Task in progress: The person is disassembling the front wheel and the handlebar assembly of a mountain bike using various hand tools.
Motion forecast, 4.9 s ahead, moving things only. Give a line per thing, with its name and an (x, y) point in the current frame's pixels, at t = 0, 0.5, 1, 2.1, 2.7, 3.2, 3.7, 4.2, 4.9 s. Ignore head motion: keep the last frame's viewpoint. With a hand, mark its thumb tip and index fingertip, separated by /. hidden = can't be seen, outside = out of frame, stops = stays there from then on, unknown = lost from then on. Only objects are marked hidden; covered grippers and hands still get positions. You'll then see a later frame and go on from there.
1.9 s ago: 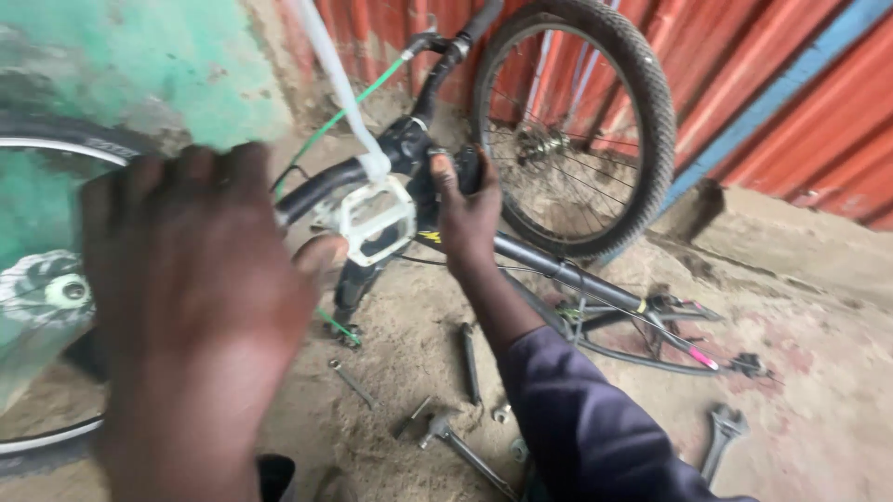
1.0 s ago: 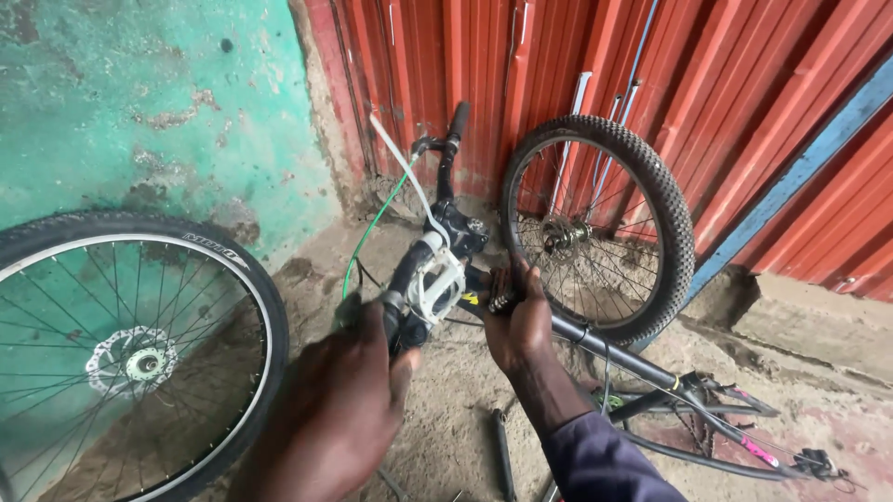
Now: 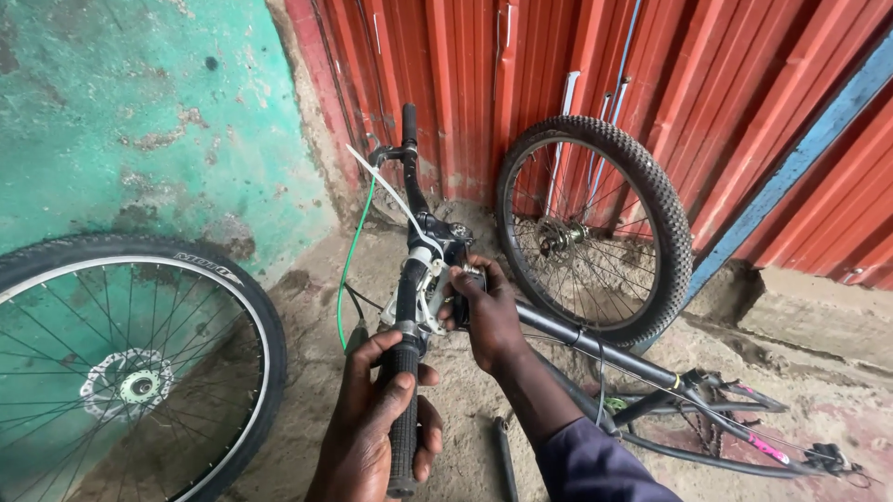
black bicycle frame with handlebar: (438, 240) (435, 242) (432, 242) (394, 257) (395, 263) (412, 252) (413, 252) (413, 247) (418, 264)
folding hex key multi-tool: (467, 290) (467, 288) (464, 286) (476, 271) (483, 270) (498, 281) (475, 286) (472, 275) (504, 288)
left hand: (405, 384)/(397, 336) (413, 383)/(403, 334) (410, 382)/(399, 334) (441, 408)/(408, 363) (434, 408)/(406, 363) (437, 409)/(416, 363) (436, 416)/(409, 366) (440, 427)/(404, 371) (381, 460)/(361, 384)
right hand: (458, 273)/(465, 258) (463, 268)/(467, 259) (463, 265)/(462, 258) (457, 276)/(489, 254) (473, 293)/(492, 244) (505, 263)/(483, 265) (469, 272)/(479, 271) (454, 286)/(474, 273) (496, 269)/(488, 257)

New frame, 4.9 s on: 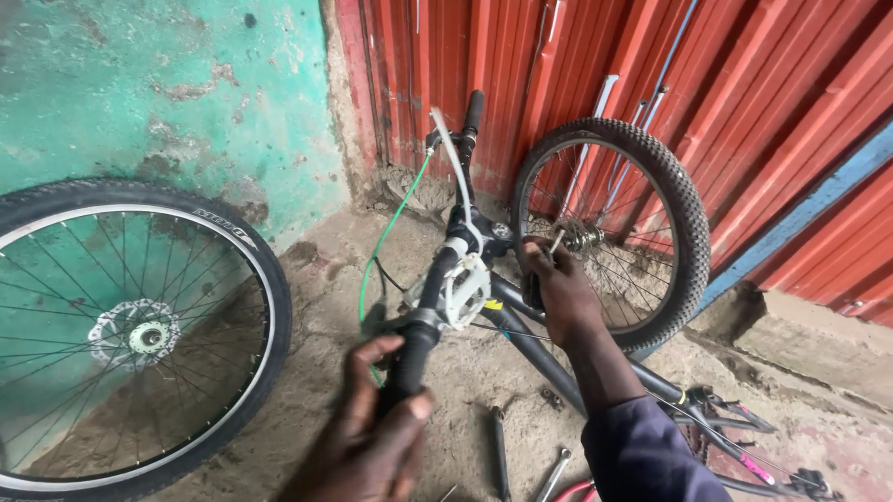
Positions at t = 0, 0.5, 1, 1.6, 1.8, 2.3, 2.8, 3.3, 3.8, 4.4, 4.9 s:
black bicycle frame with handlebar: (474, 234) (467, 256) (467, 267) (470, 348) (468, 347) (480, 362) (458, 340) (438, 369) (430, 380) (421, 389) (417, 405)
folding hex key multi-tool: (537, 272) (505, 282) (507, 293) (503, 342) (531, 338) (528, 369) (517, 340) (488, 354) (478, 368) (448, 390) (450, 388)
left hand: (427, 417)/(406, 345) (312, 400)/(303, 341) (474, 304)/(421, 275) (468, 304)/(441, 307) (466, 302)/(441, 303) (484, 296)/(470, 305) (470, 279)/(462, 293) (431, 311)/(426, 333) (421, 327)/(408, 344) (406, 350)/(397, 366) (408, 359)/(396, 361)
right hand: (533, 252)/(524, 241) (476, 278)/(490, 267) (467, 289)/(485, 283) (477, 329)/(480, 343) (506, 356)/(516, 350) (511, 399)/(511, 381) (494, 374)/(503, 353) (479, 382)/(491, 355) (471, 387)/(472, 354) (443, 398)/(433, 384) (436, 401)/(435, 406)

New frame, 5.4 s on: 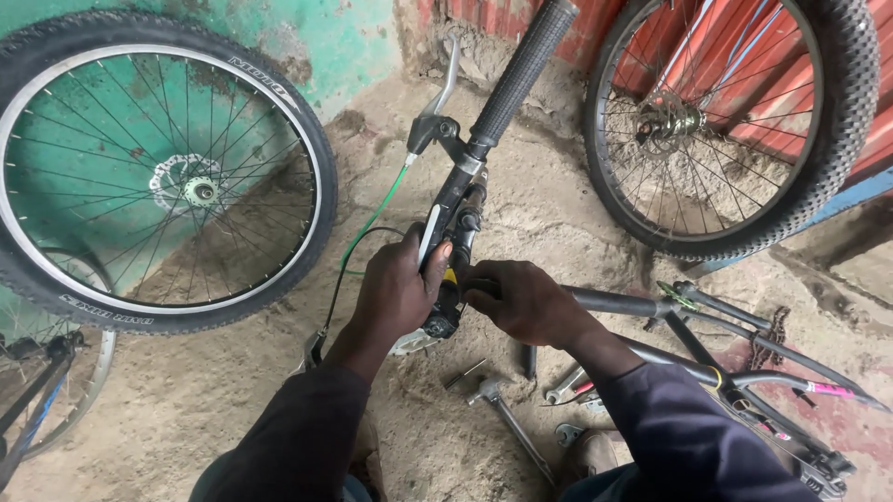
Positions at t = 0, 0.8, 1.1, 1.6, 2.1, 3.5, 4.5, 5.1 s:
black bicycle frame with handlebar: (448, 298) (449, 283) (453, 280) (455, 288) (449, 293) (454, 294) (459, 289) (465, 292)
folding hex key multi-tool: (481, 286) (472, 287) (471, 279) (471, 282) (477, 294) (491, 294) (480, 257) (497, 258)
left hand: (447, 246)/(429, 237) (448, 237)/(423, 222) (449, 227)/(426, 213) (449, 230)/(429, 222) (446, 230)/(426, 218) (456, 234)/(428, 224) (452, 216)/(441, 219) (456, 207)/(443, 216)
right hand: (464, 299)/(464, 293) (458, 298)/(470, 297) (457, 288)/(471, 295) (455, 291)/(472, 293) (474, 313)/(464, 304) (485, 305)/(482, 279) (481, 202)/(460, 238) (494, 224)/(490, 219)

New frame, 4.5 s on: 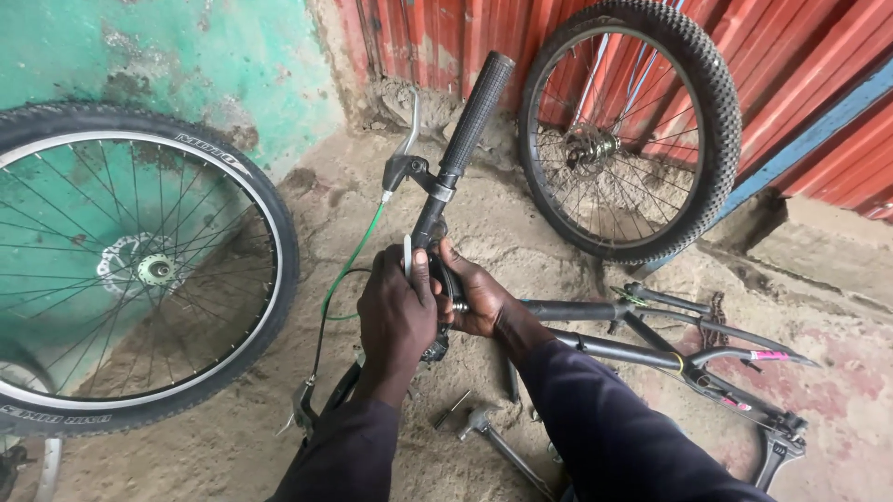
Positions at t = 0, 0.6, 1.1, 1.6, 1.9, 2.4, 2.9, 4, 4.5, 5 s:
folding hex key multi-tool: (451, 286) (466, 284) (467, 287) (482, 279) (477, 278) (470, 271) (476, 277) (464, 277) (480, 276) (518, 272)
left hand: (421, 254)/(411, 258) (423, 245)/(412, 256) (426, 239)/(416, 260) (425, 234)/(419, 256) (425, 238)/(417, 261) (423, 239)/(415, 262) (421, 239)/(414, 261) (420, 244)/(412, 266) (415, 242)/(414, 264) (408, 247)/(420, 274)
right hand: (443, 237)/(430, 272) (458, 254)/(454, 251) (479, 252)/(462, 243) (518, 251)/(482, 266) (485, 240)/(475, 265) (503, 250)/(474, 248) (473, 260)/(473, 263) (490, 254)/(462, 264) (454, 267)/(477, 265) (513, 247)/(519, 259)

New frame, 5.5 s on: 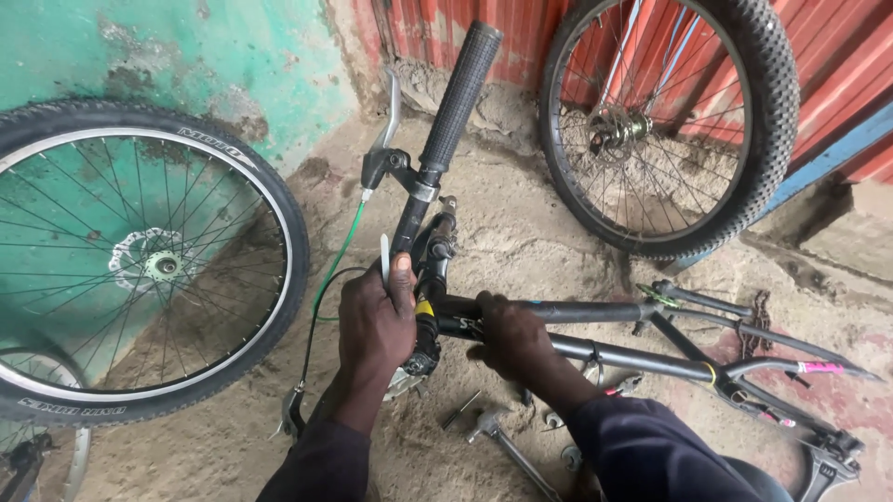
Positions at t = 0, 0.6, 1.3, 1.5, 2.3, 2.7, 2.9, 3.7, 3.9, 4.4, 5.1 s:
black bicycle frame with handlebar: (434, 315) (439, 304) (434, 304) (444, 299) (470, 262) (463, 264) (464, 266) (415, 251) (415, 251) (450, 277) (433, 248)
folding hex key multi-tool: (483, 319) (493, 305) (490, 311) (507, 281) (542, 263) (543, 249) (547, 240) (520, 270) (531, 269) (506, 258) (469, 270)
left hand: (396, 256)/(412, 288) (419, 278)/(399, 290) (422, 260)/(404, 271) (432, 245)/(414, 254) (453, 200)/(436, 211) (441, 202)/(426, 201) (429, 205)/(389, 187) (476, 303)/(474, 267) (479, 294)/(489, 276) (444, 264)/(456, 256) (465, 279)/(460, 267)
right hand: (477, 354)/(483, 315) (490, 328)/(490, 303) (500, 280)/(493, 282) (525, 270)/(519, 271) (565, 227)/(555, 225) (558, 238)/(555, 226) (562, 232)/(557, 218) (496, 268)/(536, 236) (500, 276)/(544, 253) (464, 283)/(519, 228) (437, 311)/(447, 255)

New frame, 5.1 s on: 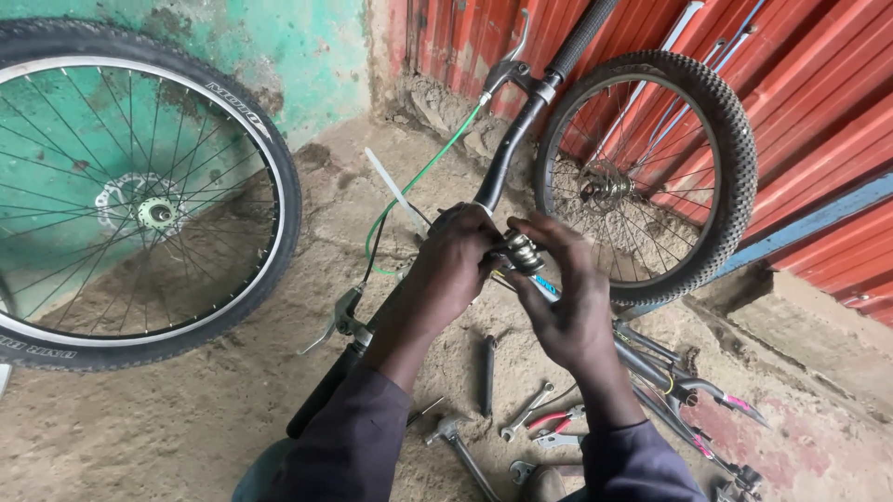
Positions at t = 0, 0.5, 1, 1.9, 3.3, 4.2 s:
left hand: (500, 265)/(499, 253) (501, 268)/(495, 255) (499, 273)/(513, 243) (488, 264)/(500, 254) (517, 277)/(512, 256) (501, 275)/(499, 262)
right hand: (501, 274)/(522, 229) (529, 267)/(526, 225) (480, 266)/(532, 235) (537, 275)/(527, 246) (513, 283)/(543, 223) (513, 277)/(539, 241)

